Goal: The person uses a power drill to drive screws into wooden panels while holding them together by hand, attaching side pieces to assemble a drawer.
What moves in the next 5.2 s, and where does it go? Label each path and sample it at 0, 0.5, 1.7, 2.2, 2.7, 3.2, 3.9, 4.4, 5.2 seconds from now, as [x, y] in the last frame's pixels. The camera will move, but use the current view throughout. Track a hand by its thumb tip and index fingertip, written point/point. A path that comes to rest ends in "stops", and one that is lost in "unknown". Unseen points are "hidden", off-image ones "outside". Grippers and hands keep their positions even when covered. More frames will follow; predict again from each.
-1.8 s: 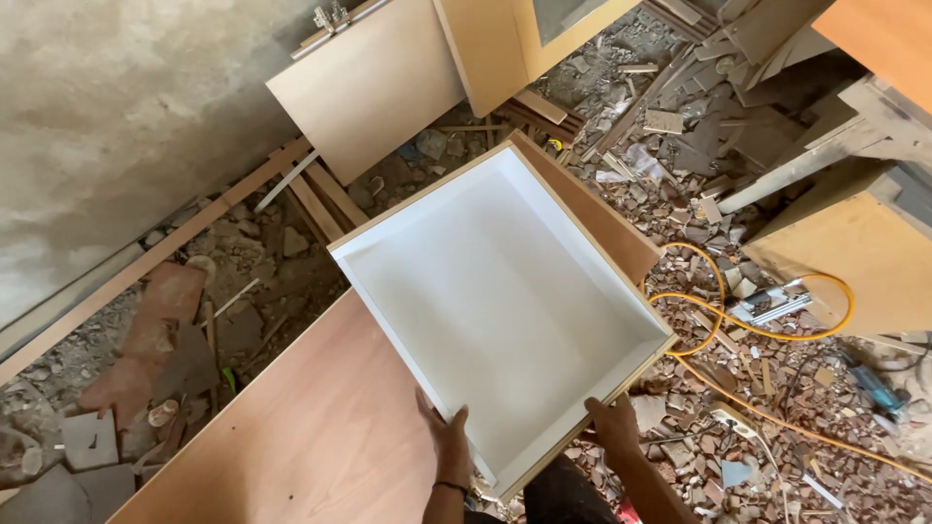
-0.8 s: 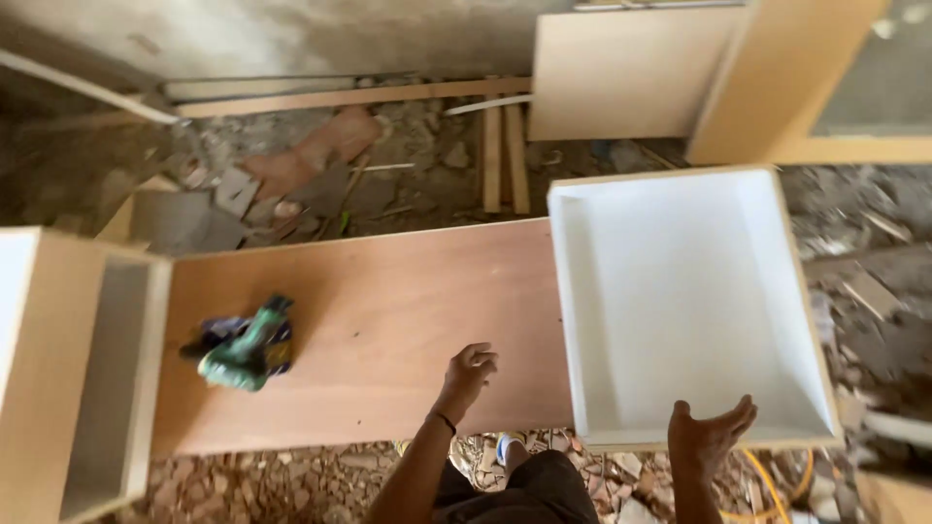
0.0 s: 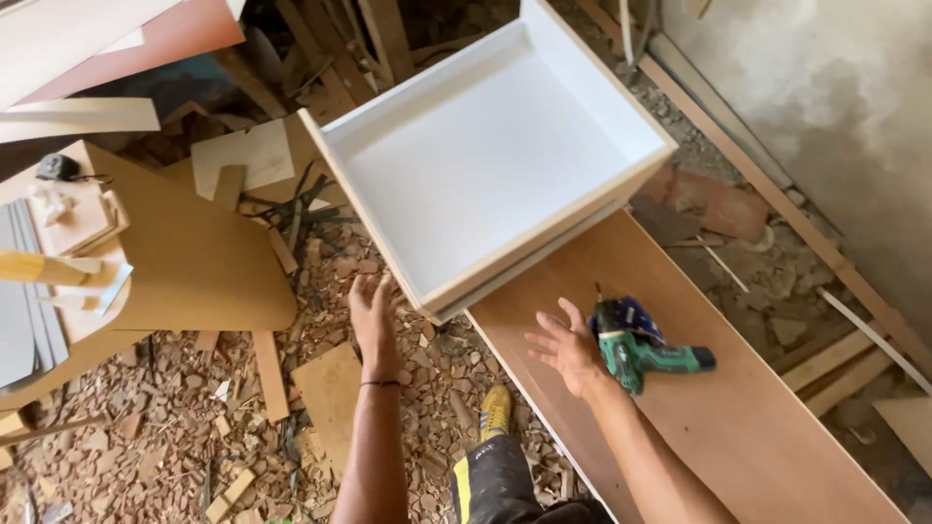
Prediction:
white-lined drawer with brown plywood sides: [488, 160] [476, 147] [796, 506] outside outside outside outside stops
teal cordless drill: [638, 355] [638, 355] [638, 355] [638, 355] [638, 355] [638, 355] [638, 355] [599, 343] [608, 407]
left hand: [386, 277]/[358, 276] [413, 279]/[377, 242] [553, 401]/[540, 361] [616, 426]/[610, 389] [738, 397]/[747, 323] [738, 380]/[726, 329] [549, 409]/[544, 388] [472, 385]/[472, 371] [576, 327]/[583, 326]
right hand: [543, 319]/[559, 302] [491, 263]/[504, 260] outside outside outside outside [597, 464]/[610, 450] [609, 355]/[606, 338] [545, 465]/[564, 429]

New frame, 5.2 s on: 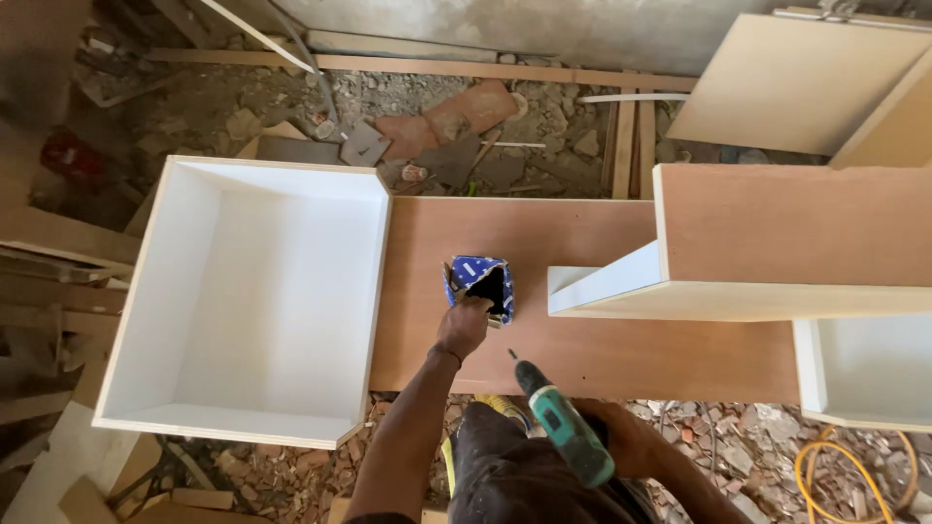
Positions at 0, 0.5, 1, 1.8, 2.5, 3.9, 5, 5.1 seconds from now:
white-lined drawer with brown plywood sides: [772, 250] [772, 250] [772, 250] [772, 250] [772, 250] [814, 246] [809, 254] [811, 255]
teal cordless drill: [568, 429] [666, 418] [765, 407] hidden hidden outside outside outside
small black screw: hidden hidden hidden [657, 296] [645, 250] [621, 259] [622, 268] [622, 268]
left hand: [486, 310]/[489, 304] [479, 293]/[477, 298] [484, 293]/[486, 280] [646, 289]/[628, 280] [618, 232]/[624, 237] [603, 239]/[610, 243] [588, 279]/[593, 255] [589, 279]/[598, 254]

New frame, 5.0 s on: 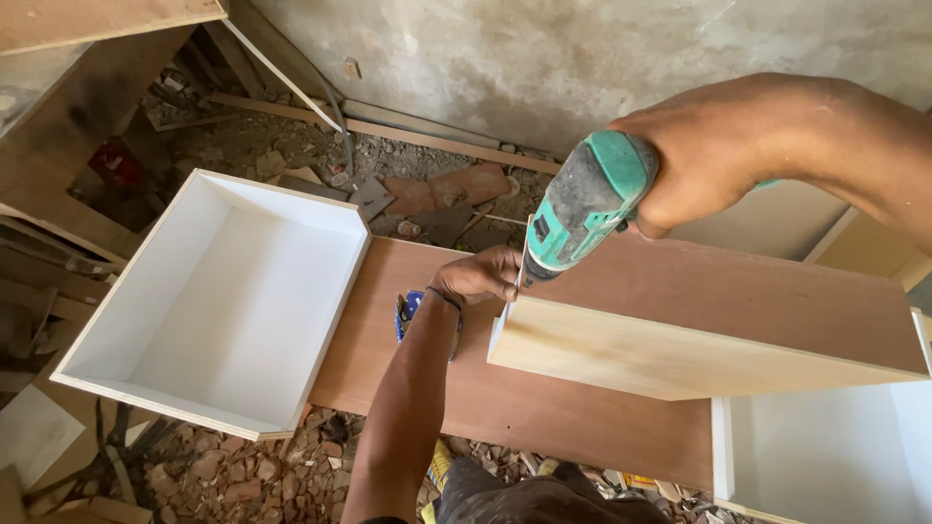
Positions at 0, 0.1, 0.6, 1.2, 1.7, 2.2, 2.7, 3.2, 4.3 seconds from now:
teal cordless drill: [594, 196] [595, 199] [591, 206] [601, 193] [611, 188] [610, 181] [611, 168] [604, 156] [611, 177]
small black screw: [521, 288] [521, 288] [521, 288] [521, 288] [521, 288] [532, 276] [537, 270] [536, 262] [530, 287]
left hand: [514, 302]/[524, 286] [514, 302]/[528, 285] [511, 301]/[526, 283] [517, 301]/[528, 285] [519, 294]/[540, 266] [542, 282]/[545, 266] [543, 272]/[544, 269] [541, 261]/[539, 259] [519, 294]/[533, 286]
right hand: [660, 229]/[641, 210] [658, 231]/[634, 210] [658, 226]/[638, 210] [622, 259]/[596, 222] [622, 255]/[595, 219] [629, 250]/[609, 213] [641, 229]/[619, 198] [649, 212]/[634, 180] [650, 235]/[617, 203]

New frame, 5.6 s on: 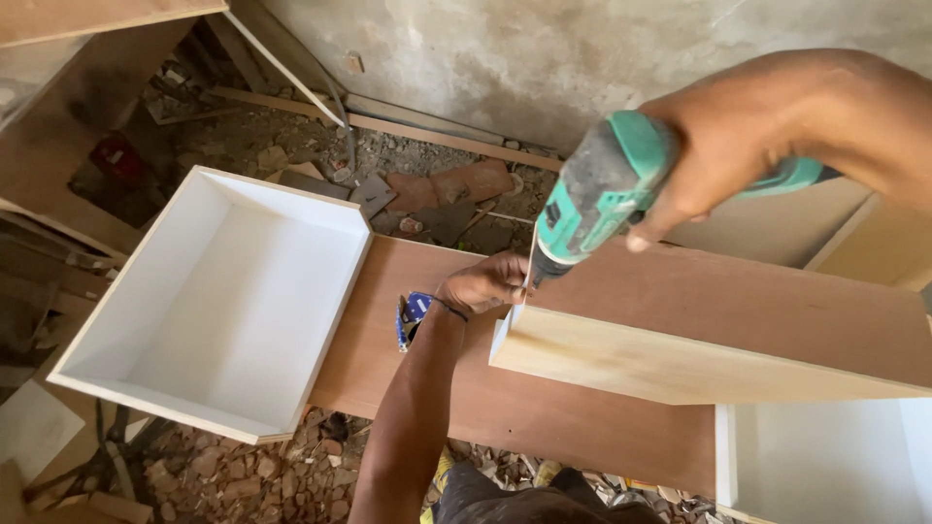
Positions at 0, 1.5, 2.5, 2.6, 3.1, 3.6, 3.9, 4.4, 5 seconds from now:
teal cordless drill: [609, 186] [612, 176] [605, 171] [606, 171] [611, 177] [611, 184] [607, 191] [596, 202] [582, 201]
left hand: [519, 300]/[530, 290] [537, 284]/[538, 274] [528, 273]/[536, 279] [529, 274]/[537, 281] [523, 299]/[533, 295] [525, 297]/[532, 293] [523, 298]/[532, 291] [519, 299]/[528, 292] [515, 296]/[532, 286]
right hand: [646, 248]/[614, 216] [643, 239]/[614, 209] [643, 228]/[643, 179] [645, 226]/[643, 181] [652, 238]/[615, 199] [655, 236]/[625, 196] [653, 244]/[621, 215] [646, 243]/[613, 201] [630, 245]/[591, 204]

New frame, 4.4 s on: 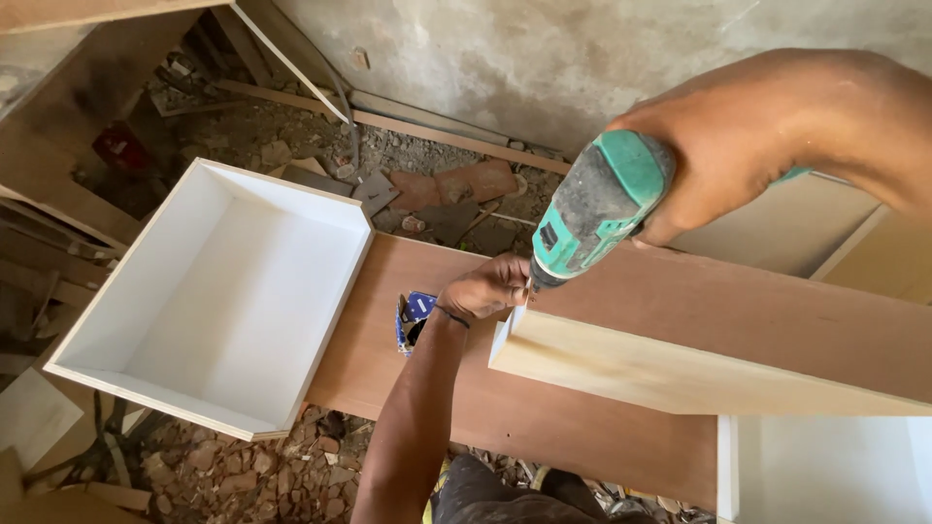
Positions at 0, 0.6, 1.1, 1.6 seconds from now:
teal cordless drill: [604, 201] [590, 200] [589, 199] [591, 218]
right hand: [655, 242]/[622, 201] [639, 244]/[599, 203] [637, 245]/[597, 202] [644, 242]/[623, 213]

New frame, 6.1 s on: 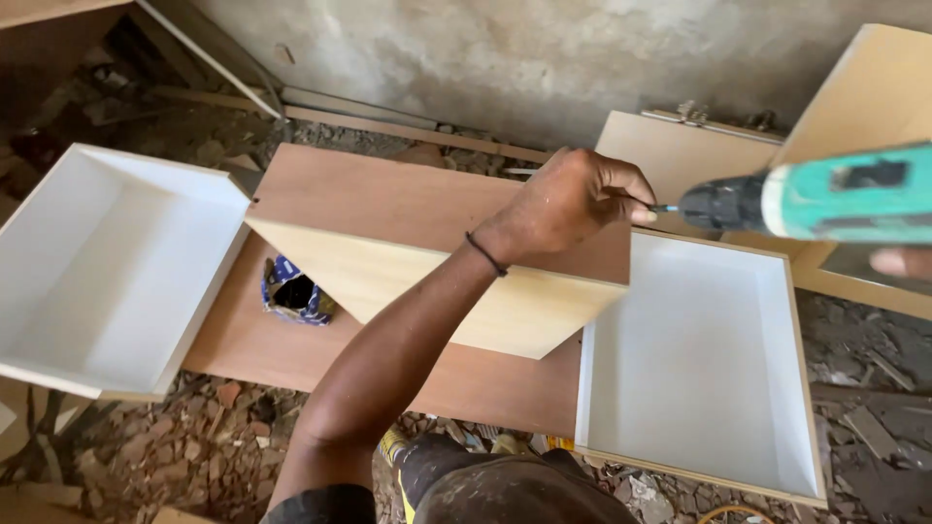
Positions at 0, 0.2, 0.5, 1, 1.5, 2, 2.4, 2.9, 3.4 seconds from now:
teal cordless drill: hidden [839, 131] [761, 96] [739, 99] [734, 107] [734, 112] [723, 121] [713, 125] [707, 131]
small black screw: [648, 208] [650, 212] [632, 208] [630, 212] [621, 220] stops
left hand: [648, 216]/[648, 208] [652, 212]/[654, 211] [627, 208]/[633, 210] [626, 212]/[628, 210] [607, 215]/[620, 208] [612, 215]/[614, 216] [605, 215]/[613, 214] stops

